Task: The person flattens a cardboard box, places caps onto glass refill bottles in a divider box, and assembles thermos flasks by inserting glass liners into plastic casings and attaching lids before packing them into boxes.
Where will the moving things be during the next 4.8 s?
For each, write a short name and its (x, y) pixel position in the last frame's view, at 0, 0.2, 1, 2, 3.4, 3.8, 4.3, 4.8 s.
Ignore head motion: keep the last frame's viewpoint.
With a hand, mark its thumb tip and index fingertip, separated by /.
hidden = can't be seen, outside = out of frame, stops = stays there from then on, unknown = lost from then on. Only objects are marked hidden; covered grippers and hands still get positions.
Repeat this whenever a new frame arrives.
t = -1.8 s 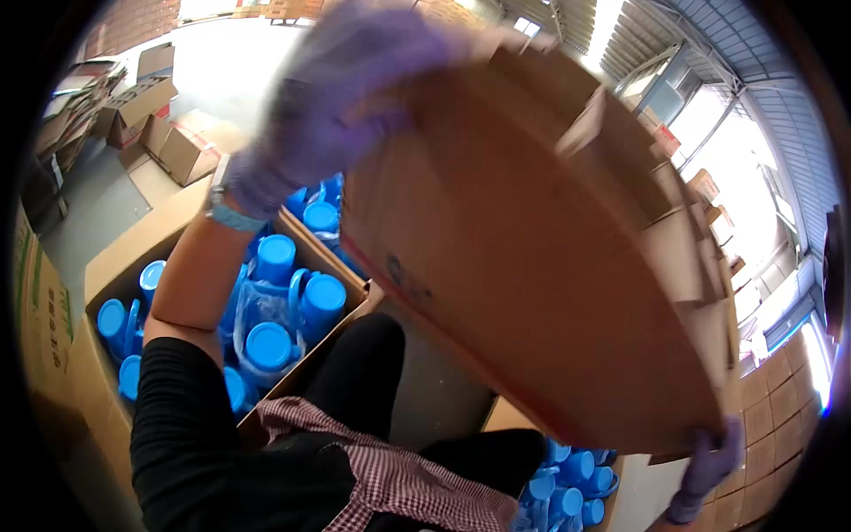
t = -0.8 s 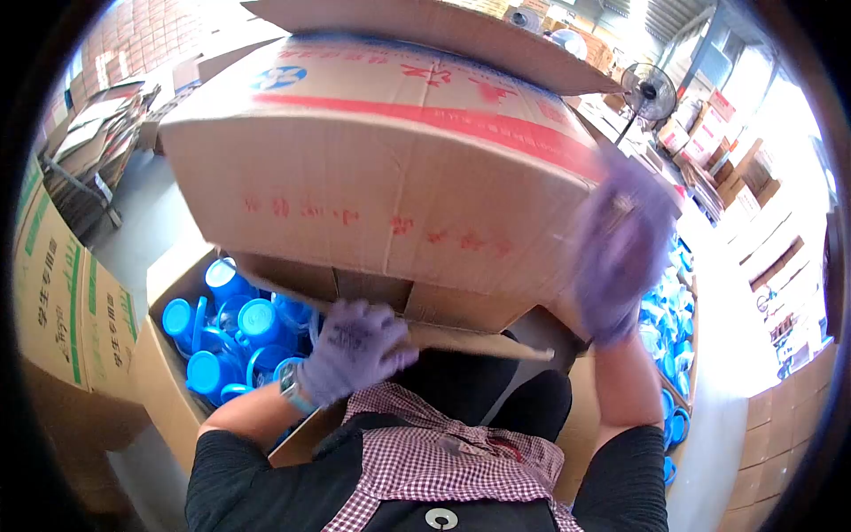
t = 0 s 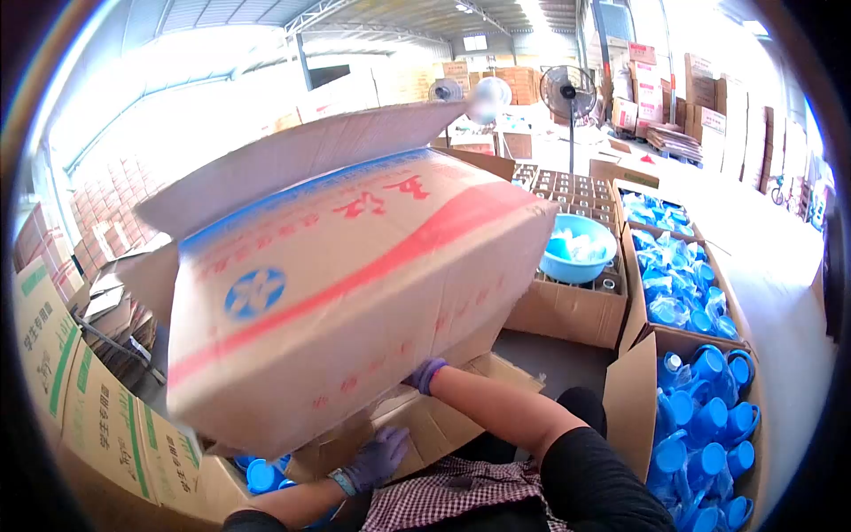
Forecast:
cardboard box with red print: (352, 286) (356, 293) (349, 284) (371, 320) (372, 378) (429, 341) (443, 380) (404, 386)
cardboard divider insert: hidden hidden hidden hidden (414, 353) (442, 331) (453, 333) (414, 329)
left hand: (407, 449)/(404, 433) (375, 444)/(381, 428) (282, 264)/(252, 242) (313, 303)/(322, 271) (282, 388)/(200, 346) (295, 351)/(227, 318) (313, 335)/(253, 302) (263, 273)/(220, 248)
right hand: (386, 379)/(383, 365) (381, 397)/(375, 386) (349, 430)/(336, 423) (365, 405)/(354, 383) (322, 478)/(313, 449) (317, 457)/(312, 444) (330, 468)/(329, 458) (322, 497)/(320, 479)

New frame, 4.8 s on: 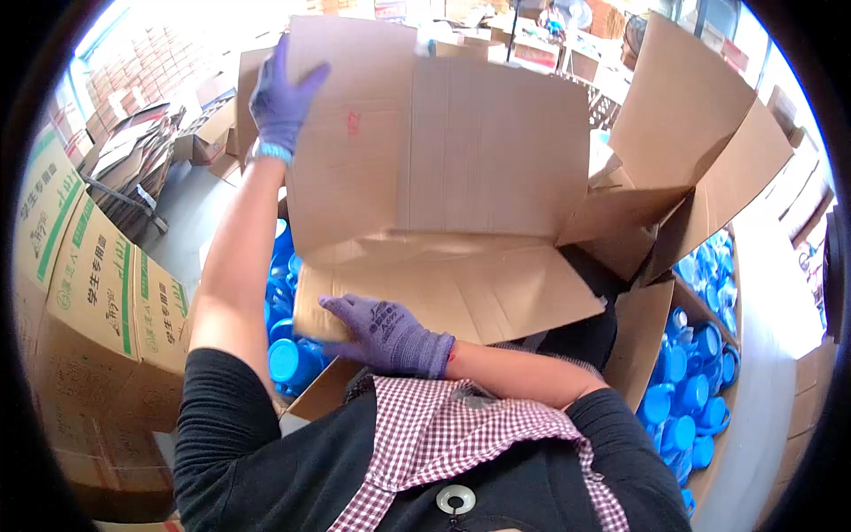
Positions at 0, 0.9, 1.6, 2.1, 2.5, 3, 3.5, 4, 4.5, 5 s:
cardboard box with red print: (465, 213) (478, 246) (500, 264) (474, 267) (510, 224) (510, 227) (479, 201) (443, 148) (437, 152) (442, 205)
cardboard divider insert: (495, 153) (471, 166) (478, 193) (483, 172) (341, 227) (345, 200) (304, 213) (293, 223) (281, 238) (264, 266)
left hand: (329, 69)/(284, 38) (321, 314)/(307, 310) (377, 205)/(359, 194) (400, 170)/(375, 151) (218, 236)/(197, 212) (487, 263)/(502, 229) (434, 229)/(434, 190) (420, 181)/(397, 143) (423, 169)/(412, 149) (409, 225)/(403, 205)
right hand: (334, 334)/(333, 313) (586, 263)/(594, 260) (595, 232)/(607, 232) (610, 208)/(615, 206) (662, 275)/(692, 280) (639, 262)/(640, 252) (678, 227)/(676, 213) (563, 81)/(563, 30) (672, 69)/(667, 61) (700, 187)/(707, 168)

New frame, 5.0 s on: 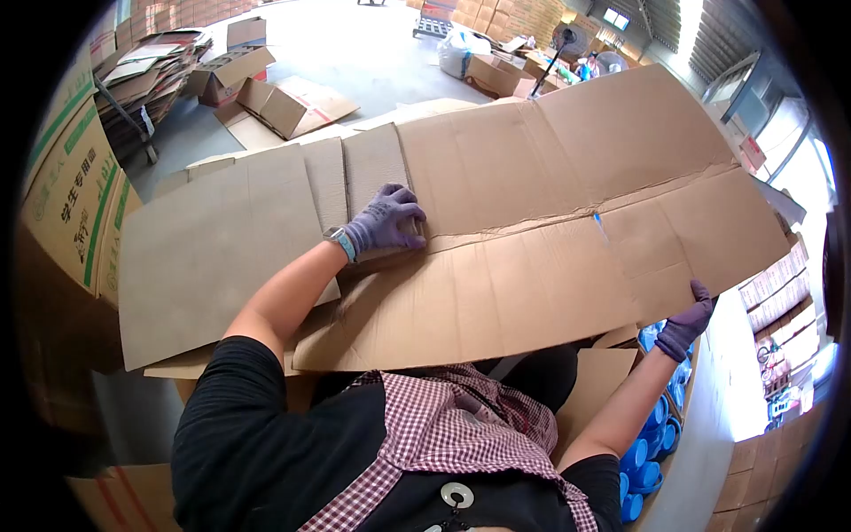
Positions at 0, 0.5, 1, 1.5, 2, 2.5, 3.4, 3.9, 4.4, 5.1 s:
cardboard box with red print: (459, 233) (440, 254) (499, 269) (394, 221) (340, 282) (332, 262) (378, 257) (419, 259) (432, 265) (399, 135)
cardboard divider insert: (259, 239) (266, 233) (273, 249) (207, 282) hidden hidden hidden hidden hidden hidden
left hand: (419, 241)/(419, 219) (396, 201)/(398, 178) (428, 257)/(421, 220) (424, 301)/(427, 261) (114, 243)/(105, 239) (137, 231)/(135, 255) (231, 214)/(211, 213) (249, 206)/(228, 199) (288, 286)/(306, 283) (258, 75)/(269, 74)
right hand: (692, 282)/(703, 267) (688, 295)/(699, 281) (649, 266)/(651, 226) (526, 370)/(500, 348) (537, 386)/(515, 371) (551, 294)/(568, 277) (578, 282)/(580, 287) (586, 295)/(582, 298) (593, 313)/(590, 309) (570, 231)/(565, 223)

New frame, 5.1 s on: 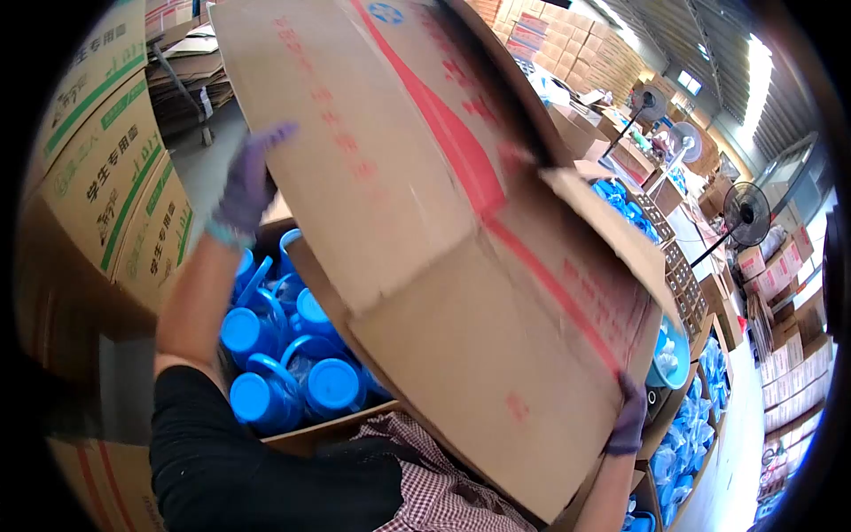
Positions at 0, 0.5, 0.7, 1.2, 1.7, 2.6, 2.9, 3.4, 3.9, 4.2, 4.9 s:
cardboard box with red print: (452, 239) (338, 123) stops
light blue plastic basin: (669, 354) (669, 354) (669, 354) (669, 354) (669, 354) (669, 354) (669, 354) (664, 349) (667, 321) (674, 282) (653, 296)
blue plastic cup lid: hidden hidden hidden (656, 341) (656, 341) (656, 341) (651, 340) (677, 469) (642, 503) stops
left hand: (281, 120)/(299, 116) (242, 256)/(234, 237) (288, 343)/(279, 317) (444, 399)/(441, 414) (453, 385)/(445, 396) (572, 304)/(573, 317) (651, 317)/(637, 321) (655, 351)/(648, 356) (657, 326)/(650, 334) (657, 289)/(657, 291) (671, 286)/(674, 267)
right hand: (618, 373)/(616, 359) (383, 278)/(377, 262) (531, 412)/(533, 397) outside (552, 509)/(544, 510) (664, 415)/(659, 415) (657, 339)/(654, 352) (674, 467)/(686, 474) (643, 492)/(651, 491) (668, 433)/(673, 431) (636, 334)/(632, 334)

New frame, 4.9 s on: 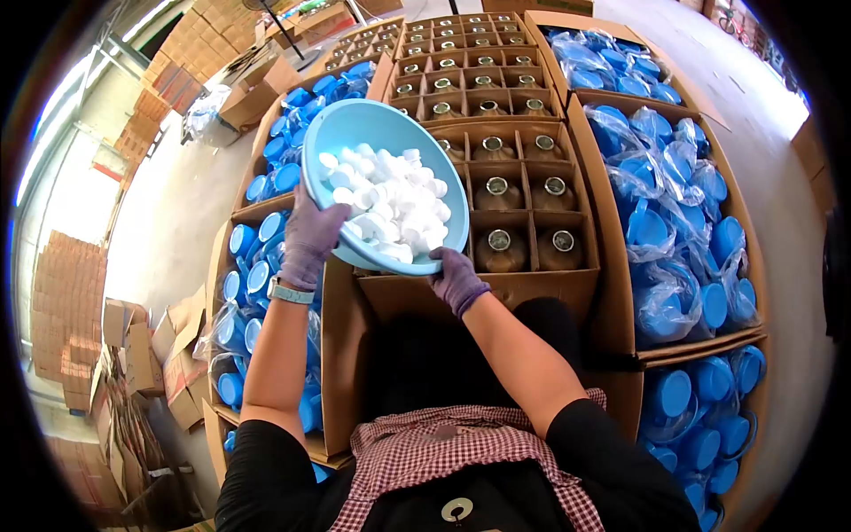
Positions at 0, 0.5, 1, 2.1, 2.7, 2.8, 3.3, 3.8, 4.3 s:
light blue plastic basin: (384, 189) (368, 198) (343, 221) (497, 68) stops
white plastic cap: hidden hidden (502, 203) (499, 184) stops
white plastic cap: hidden hidden hidden hidden hidden hidden (524, 173) (548, 188) (551, 183)
left hand: (339, 207)/(319, 169) (327, 199)/(310, 173) (290, 233)/(276, 212) (444, 193)/(418, 175) (447, 206)/(451, 180) (450, 205)/(452, 178) (454, 232)/(451, 214) (455, 231)/(455, 220) (446, 226)/(434, 200)
right hand: (425, 258)/(428, 254) (415, 256)/(415, 256) (400, 269)/(401, 268) (491, 193)/(499, 171) (458, 175)/(465, 169) (446, 178)/(457, 174) (517, 183)/(521, 169) (551, 194)/(552, 173) (497, 223)/(508, 211)

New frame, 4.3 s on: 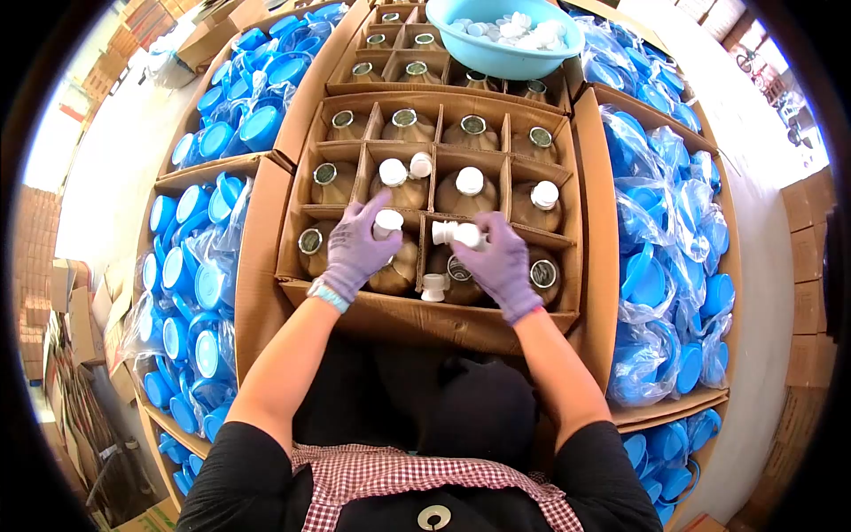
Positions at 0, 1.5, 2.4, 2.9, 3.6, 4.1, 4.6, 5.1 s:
white plastic cap: (387, 223) (378, 251) stops
white plastic cap: (467, 235) (542, 272) stops
white plastic cap: hidden (435, 236) (461, 266) stops
white plastic cap: (420, 165) (420, 165) (357, 168) (326, 171) stops
left hand: (395, 237)/(383, 198) (320, 242)/(301, 217) (423, 163)/(424, 144) (331, 178)/(324, 162) (297, 167)/(280, 121) (308, 172)/(293, 134) stops
right hand: (464, 244)/(482, 230) (424, 272)/(436, 237) (519, 125)/(536, 113) (517, 138)/(536, 124) (513, 50)/(528, 57) (484, 73)/(479, 64) (491, 44)/(492, 43) (453, 30)/(449, 26)

